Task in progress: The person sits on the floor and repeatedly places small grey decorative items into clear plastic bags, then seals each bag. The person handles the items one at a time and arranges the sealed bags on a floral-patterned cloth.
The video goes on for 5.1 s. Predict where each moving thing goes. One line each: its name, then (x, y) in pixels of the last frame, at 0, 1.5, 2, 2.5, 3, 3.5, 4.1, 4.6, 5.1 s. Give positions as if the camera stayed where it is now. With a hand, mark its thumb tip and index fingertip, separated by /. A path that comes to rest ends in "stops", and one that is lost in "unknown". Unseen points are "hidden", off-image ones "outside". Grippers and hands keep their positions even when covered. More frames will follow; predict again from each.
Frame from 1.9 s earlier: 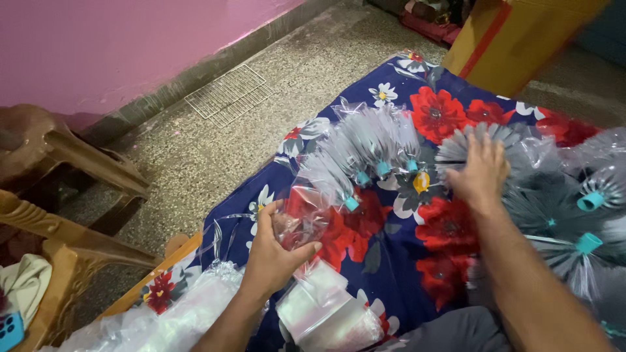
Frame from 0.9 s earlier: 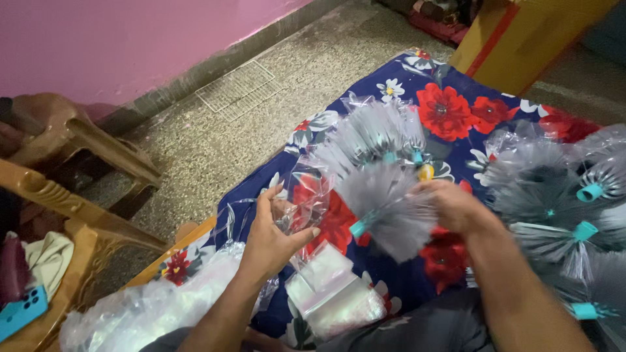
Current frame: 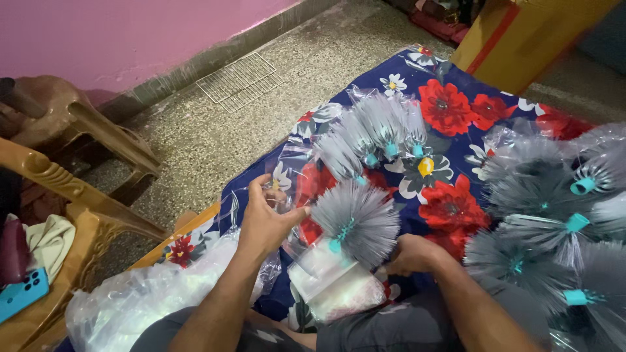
grey bristle brush head with teal socket: (354, 223) (308, 226) (292, 224) (397, 145) (391, 145) (361, 163) (356, 162) (347, 172) (347, 177)
clear plastic bag: (291, 181) (254, 163) (260, 165) (309, 185) (335, 206) (333, 224) (345, 224) (352, 243) (359, 247)
left hand: (307, 211)/(267, 178) (273, 188)/(227, 167) (279, 192)/(236, 168) (315, 213)/(277, 172) (343, 237)/(311, 192) (350, 237)/(319, 201) (365, 253)/(334, 215) (343, 245)/(351, 233) (348, 255)/(351, 232)
right hand: (386, 272)/(396, 269) (318, 257)/(342, 185) (304, 246)/(308, 196) (419, 163)/(418, 159) (384, 177)/(383, 160) (360, 186)/(360, 173) (353, 195)/(350, 182) (354, 205)/(344, 189) (353, 194)/(352, 192)

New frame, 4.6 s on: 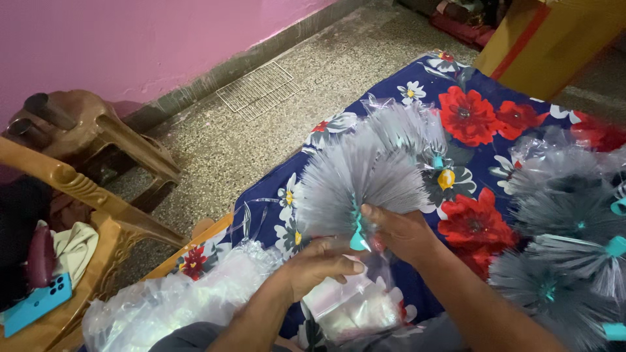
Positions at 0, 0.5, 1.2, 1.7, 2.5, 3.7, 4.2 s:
grey bristle brush head with teal socket: (359, 191) (358, 197) (348, 204) (344, 217) (334, 223) (340, 217) (342, 216)
clear plastic bag: (364, 264) (372, 270) (368, 272) (364, 275) (352, 265) (353, 251) (353, 257)
left hand: (354, 268)/(363, 253) (360, 278)/(363, 251) (365, 253)/(350, 222) (365, 259)/(356, 236) (356, 258)/(345, 212) (360, 245)/(330, 177) (357, 256)/(352, 224)
right hand: (367, 224)/(356, 207) (365, 215)/(364, 212) (354, 228)/(358, 222) (348, 242)/(349, 226) (352, 253)/(342, 238) (355, 237)/(354, 229) (357, 238)/(361, 232)

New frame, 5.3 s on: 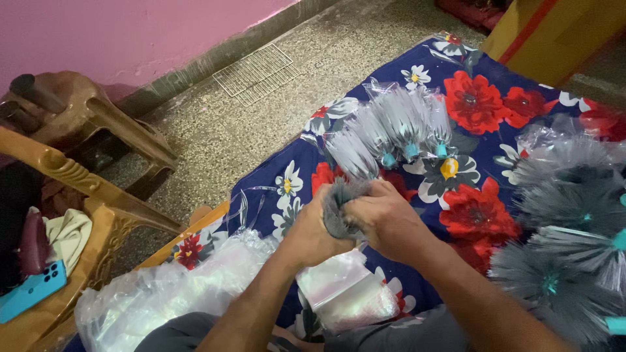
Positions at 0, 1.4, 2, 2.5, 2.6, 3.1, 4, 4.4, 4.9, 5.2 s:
grey bristle brush head with teal socket: (343, 208) (343, 216) (342, 227) (356, 194) (354, 189) (330, 191) (332, 196) (314, 190) (323, 198) (323, 197)
clear plastic bag: (348, 233) (345, 217) (343, 230) (358, 193) (356, 189) (332, 191) (334, 198) (319, 192) (326, 199) (326, 198)
left hand: (356, 242)/(343, 197) (357, 256)/(345, 181) (360, 241)/(358, 201) (320, 202)/(289, 168) (301, 182)/(284, 174) (300, 183)/(310, 173) (316, 190)/(329, 179) (283, 177)/(309, 170) (318, 192)/(323, 179) (337, 203)/(331, 186)
right hand: (356, 222)/(350, 216) (359, 213)/(352, 207) (347, 236)/(339, 229) (385, 183)/(381, 183) (394, 184)/(389, 177) (371, 200)/(371, 191) (343, 221)/(341, 200) (348, 219)/(349, 197) (337, 234)/(325, 215) (340, 234)/(332, 210)

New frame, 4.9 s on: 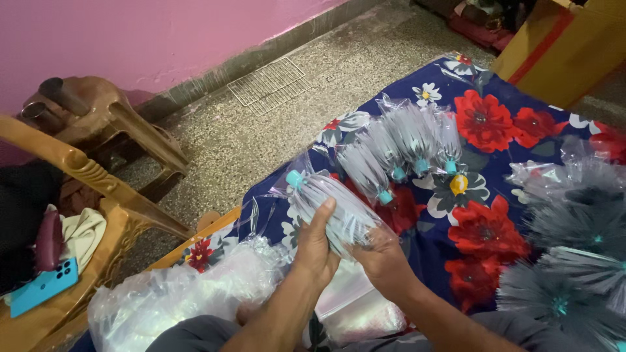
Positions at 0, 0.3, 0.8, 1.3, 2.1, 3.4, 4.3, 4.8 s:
grey bristle brush head with teal socket: (335, 209) (334, 208) (307, 201) (300, 199) (296, 200) (325, 237) (346, 254) (341, 248)
clear plastic bag: (337, 210) (337, 209) (315, 204) (310, 202) (305, 204) (332, 231) (347, 246) (343, 237)
left hand: (330, 203)/(335, 191) (348, 215)/(342, 198) (306, 194)/(320, 189) (304, 193)/(314, 188) (296, 195)/(305, 194) (320, 257)/(348, 276) (334, 225)/(343, 204) (326, 210)/(322, 192)
right hand: (347, 246)/(335, 226) (350, 246)/(343, 221) (366, 230)/(363, 218) (363, 229)/(376, 219) (370, 224)/(382, 212) (369, 237)/(373, 202) (385, 242)/(371, 190) (382, 214)/(382, 192)

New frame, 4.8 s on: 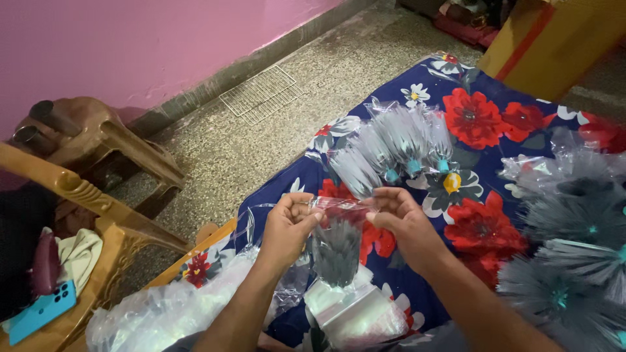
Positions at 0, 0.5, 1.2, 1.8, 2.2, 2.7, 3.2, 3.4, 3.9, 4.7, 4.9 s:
grey bristle brush head with teal socket: (336, 252) (336, 254) (333, 254) (329, 252) (335, 259) (335, 268) (335, 269) (334, 270) (335, 270) (334, 267) (334, 264)
clear plastic bag: (337, 242) (337, 243) (332, 244) (328, 245) (335, 253) (335, 261) (336, 263) (335, 264) (336, 266) (335, 263) (335, 259)
left hand: (320, 215)/(315, 198) (319, 210)/(310, 192) (301, 200)/(304, 196) (296, 199)/(295, 193) (342, 224)/(334, 200) (345, 232)/(347, 220) (345, 237)/(349, 228) (346, 240)/(346, 230) (348, 230)/(343, 225) (345, 228)/(340, 219) (345, 225)/(337, 216)
right hand: (375, 216)/(374, 194) (364, 220)/(358, 216) (365, 218)/(359, 217) (366, 218)/(355, 221) (365, 219)/(352, 223) (356, 232)/(348, 227) (354, 237)/(345, 234) (354, 239)/(346, 236) stops

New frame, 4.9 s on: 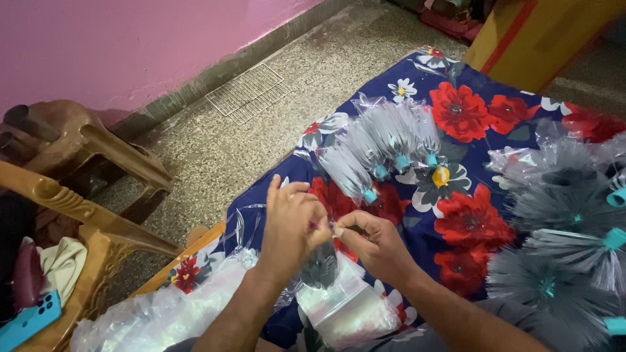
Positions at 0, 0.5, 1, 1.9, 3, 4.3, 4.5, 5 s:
grey bristle brush head with teal socket: (320, 264) (319, 265) (320, 266) (319, 266) (314, 257) (319, 255) (319, 255) (323, 250)
clear plastic bag: (321, 258) (320, 260) (320, 261) (320, 261) (315, 249) (321, 244) stops
thin adhesive liner strip: hidden hidden hidden hidden (317, 215) (262, 190) (256, 189) hidden
left hand: (329, 224)/(321, 215) (335, 233)/(333, 220) (331, 226)/(328, 220) (333, 232)/(333, 223) (310, 205)/(309, 202) (228, 172)/(234, 173) (221, 171)/(226, 172) (216, 183)/(216, 182)
right hand: (341, 234)/(337, 235) (343, 230)/(336, 231) (341, 232)/(336, 233) (342, 232)/(338, 228) (346, 225)/(337, 226) (360, 216)/(352, 219) stops

